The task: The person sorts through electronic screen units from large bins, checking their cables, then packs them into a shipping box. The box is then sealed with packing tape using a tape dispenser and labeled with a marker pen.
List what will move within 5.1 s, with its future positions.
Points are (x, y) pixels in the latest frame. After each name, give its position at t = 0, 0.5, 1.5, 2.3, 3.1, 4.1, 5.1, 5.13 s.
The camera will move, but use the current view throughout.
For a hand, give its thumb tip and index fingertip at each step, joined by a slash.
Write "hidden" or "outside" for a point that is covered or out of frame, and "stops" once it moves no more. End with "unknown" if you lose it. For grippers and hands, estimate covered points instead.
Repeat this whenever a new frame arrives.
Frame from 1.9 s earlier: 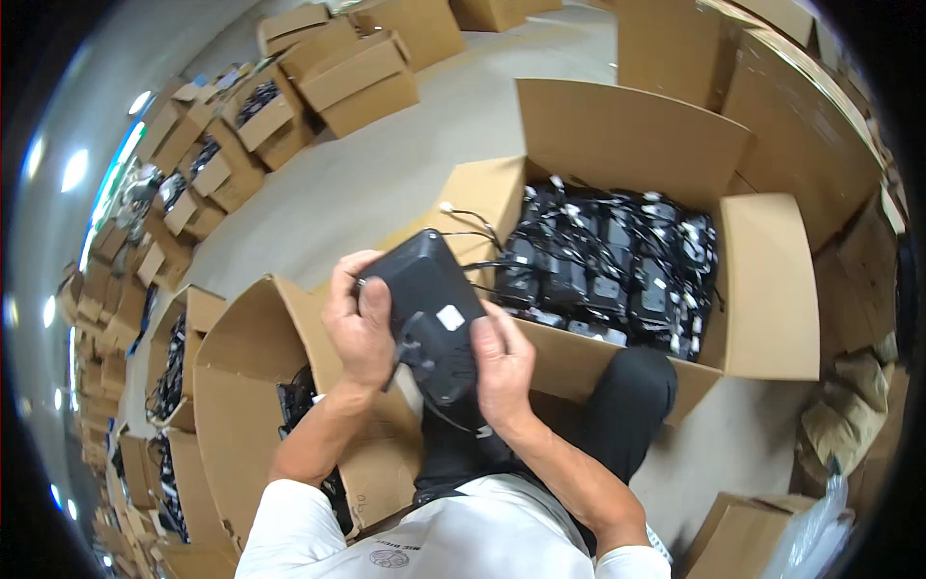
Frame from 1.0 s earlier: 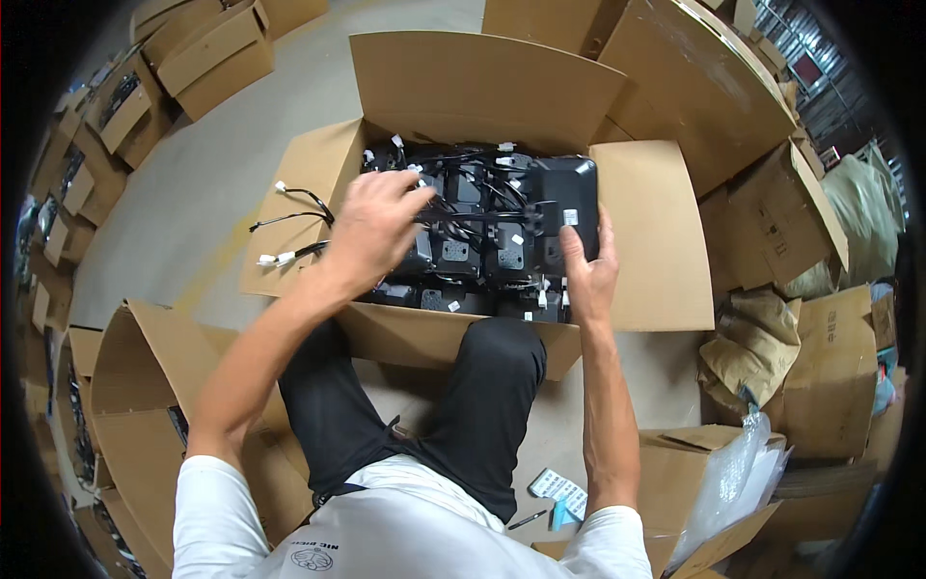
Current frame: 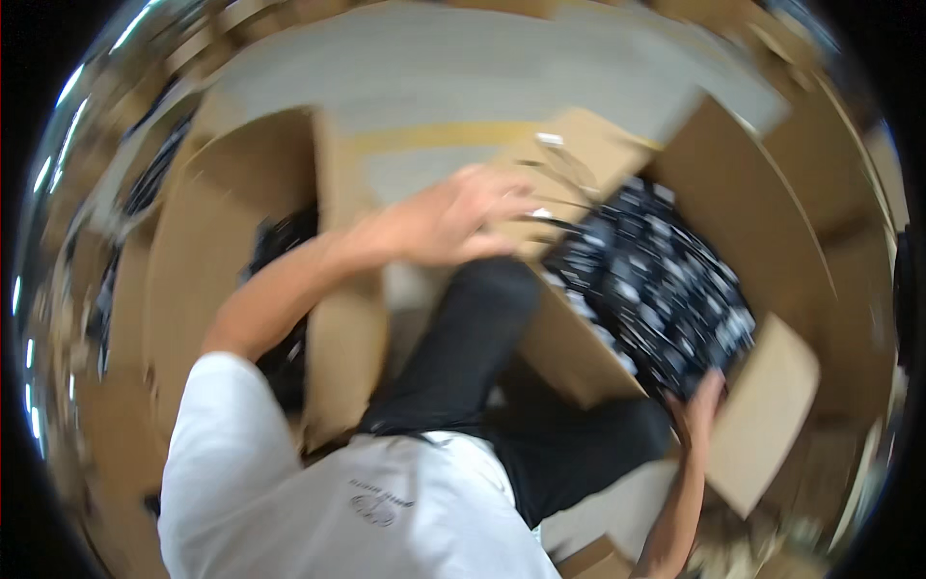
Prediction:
black screen unit with cable: hidden hidden (321, 336) (274, 274) (491, 307) (794, 251) (715, 384) (715, 384)
black screen unit with cable: hidden hidden hidden hidden (457, 392) (616, 388) (629, 337) (646, 351)
left hand: (506, 244)/(528, 206) (297, 310)/(289, 316) (299, 312)/(300, 315) (203, 248)/(217, 250) (572, 220)/(589, 234) (629, 322)/(661, 337) (619, 367)/(644, 312) (627, 373)/(655, 316)
right hand: (676, 401)/(718, 370) (703, 392)/(735, 377) (712, 402)/(722, 402) (708, 376)/(720, 369) (482, 265)/(475, 269) (815, 325)/(803, 316) (727, 445)/(774, 377) (742, 445)/(799, 370)

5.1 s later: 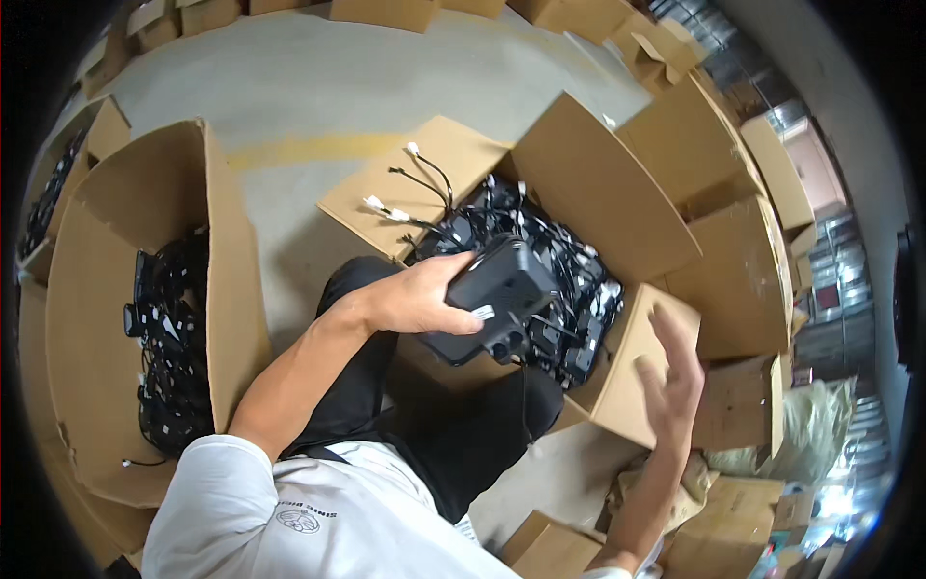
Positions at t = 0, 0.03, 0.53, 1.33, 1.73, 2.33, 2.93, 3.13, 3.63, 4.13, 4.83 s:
black screen unit with cable: (489, 300) (511, 309) (650, 263) (488, 310) (493, 316) (529, 327) stops
cardboard shipping box: (521, 282) (521, 282) (521, 282) (521, 282) (521, 282) (521, 282) (521, 282) (521, 282) (521, 282) (528, 296) (511, 304)
left hand: (486, 329)/(499, 282) (495, 332)/(510, 282) (577, 176)/(581, 196) (424, 226)/(387, 229) (449, 210)/(465, 182) (444, 198)/(436, 172) (472, 215)/(463, 176) (456, 227)/(448, 201) (332, 164)/(312, 171) (443, 333)/(476, 271) (389, 273)/(421, 267)
right hand: (611, 376)/(636, 311) (624, 370)/(659, 299) (637, 256)/(687, 233) (497, 318)/(489, 329) (497, 338)/(503, 338) (549, 350)/(551, 341) (536, 360)/(538, 347) (541, 365)/(543, 355) (644, 430)/(640, 436) (543, 386)/(567, 353) (578, 414)/(577, 391)

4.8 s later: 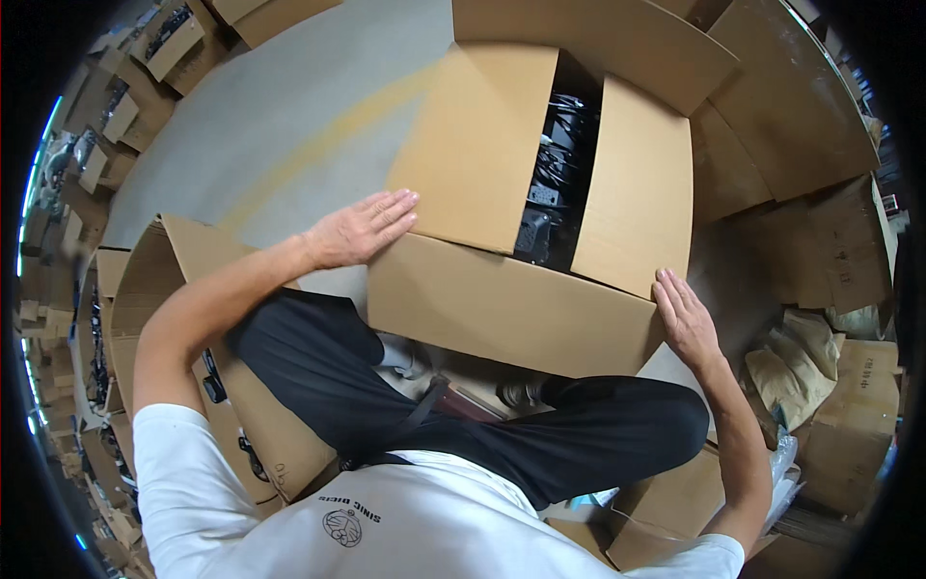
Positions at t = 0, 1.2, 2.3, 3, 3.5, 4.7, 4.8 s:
cardboard shipping box: (543, 203) (565, 156) (553, 176) stops
black marker pen: (553, 493) (553, 493) (553, 493) (563, 504) (639, 168) (502, 125) (529, 128)
left hand: (383, 233)/(411, 210) (551, 3)/outside (509, 136)/(512, 103) (536, 153)/(528, 117) (541, 129)/(538, 131) (484, 86)/(501, 98) (472, 87)/(492, 94)
right hand: (670, 310)/(660, 281) (587, 201)/(607, 173) (601, 334)/(594, 326) (554, 501)/(557, 504) (643, 192)/(630, 193) (516, 135)/(522, 146) (534, 148)/(542, 159)

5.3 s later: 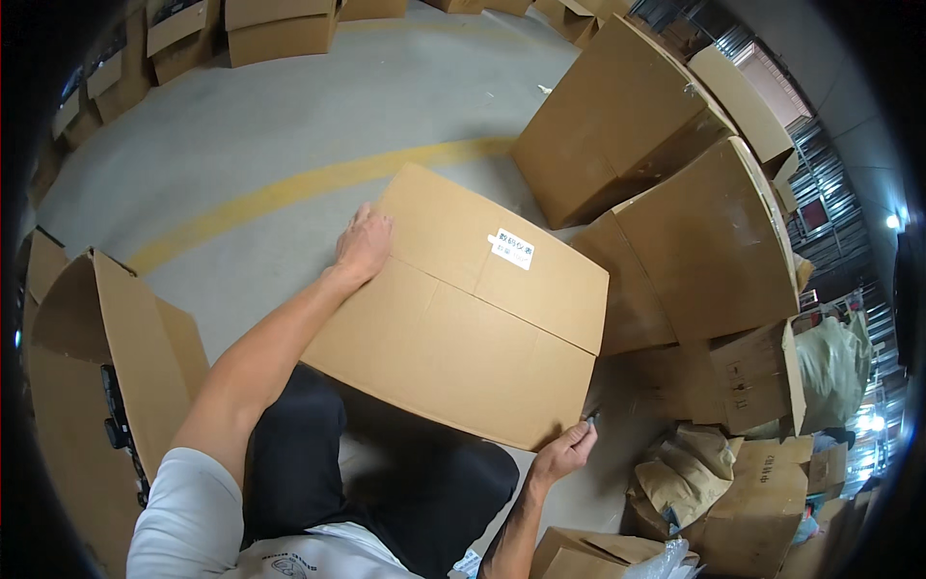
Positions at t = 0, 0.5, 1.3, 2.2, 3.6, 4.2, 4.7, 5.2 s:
black marker pen: (590, 423) (608, 411) (447, 174) (411, 186) (416, 186) (430, 191) stops
left hand: (392, 220)/(381, 216) (383, 235)/(370, 240) (392, 236)/(379, 237) stops
right hand: (583, 420)/(579, 415) (604, 410)/(623, 397) (453, 185)/(454, 184) (441, 194)/(437, 197) (448, 191)/(442, 196) (456, 195)/(455, 199) stops

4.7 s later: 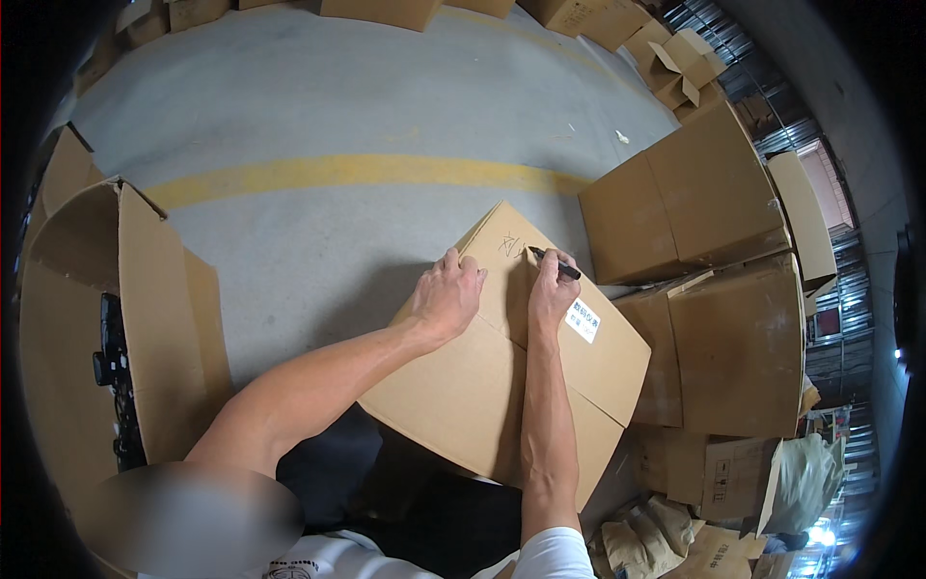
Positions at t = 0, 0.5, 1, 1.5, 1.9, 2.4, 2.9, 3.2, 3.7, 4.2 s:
black marker pen: (554, 262) (552, 263) (557, 265) (556, 269) (540, 280) (506, 283) (515, 283) (523, 290) stops
left hand: (482, 275)/(465, 272) (483, 275)/(466, 272) (481, 275)/(464, 272) (481, 274)/(463, 272) (474, 264)/(458, 263) (462, 254)/(446, 258) (460, 252)/(443, 256) (469, 257)/(453, 261) stops
right hand: (551, 253)/(543, 257) (551, 254)/(545, 256) (551, 257)/(546, 258) (554, 259)/(546, 260) (542, 270)/(535, 269) (497, 274)/(504, 268) (508, 273)/(510, 271) (515, 278)/(513, 276) (515, 280)/(512, 281) (518, 285)/(514, 283)

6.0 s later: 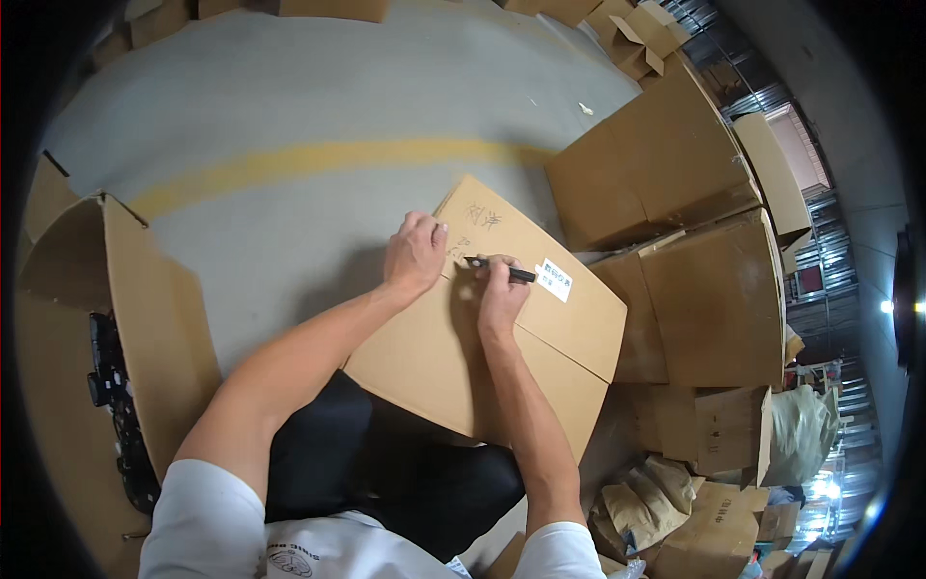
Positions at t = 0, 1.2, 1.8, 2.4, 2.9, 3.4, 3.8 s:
black marker pen: (501, 269) (532, 340) (512, 336) (466, 333) (423, 332) (463, 535) (426, 566)
left hand: (440, 226)/(429, 230) (509, 309)/(514, 325) (501, 296)/(514, 303) (439, 229)/(467, 270) (426, 231)/(397, 269) (460, 260)/(482, 281) (460, 285)/(473, 298)
right hand: (497, 260)/(488, 261) (549, 345)/(537, 345) (527, 353)/(515, 334) (476, 358)/(486, 345) (439, 362)/(437, 360) (464, 541)/(457, 539) (349, 572)/(352, 575)

